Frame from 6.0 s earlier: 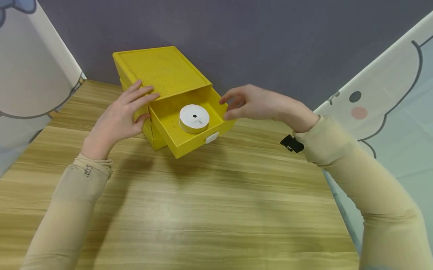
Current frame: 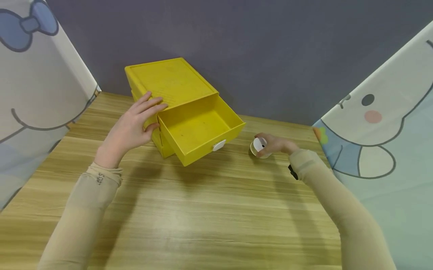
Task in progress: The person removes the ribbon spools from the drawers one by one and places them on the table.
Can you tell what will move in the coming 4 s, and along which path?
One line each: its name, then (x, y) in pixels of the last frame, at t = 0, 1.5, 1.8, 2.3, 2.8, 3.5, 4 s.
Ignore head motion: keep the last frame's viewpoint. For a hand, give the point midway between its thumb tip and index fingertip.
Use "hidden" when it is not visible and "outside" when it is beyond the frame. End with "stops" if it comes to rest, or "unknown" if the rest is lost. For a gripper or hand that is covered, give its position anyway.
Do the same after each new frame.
white ribbon spool: (258, 146) (245, 151) (244, 151) (247, 151) (248, 150) hidden hidden
right hand: (257, 147) (242, 152) (242, 152) (242, 146) (238, 146) (223, 158) (219, 150)

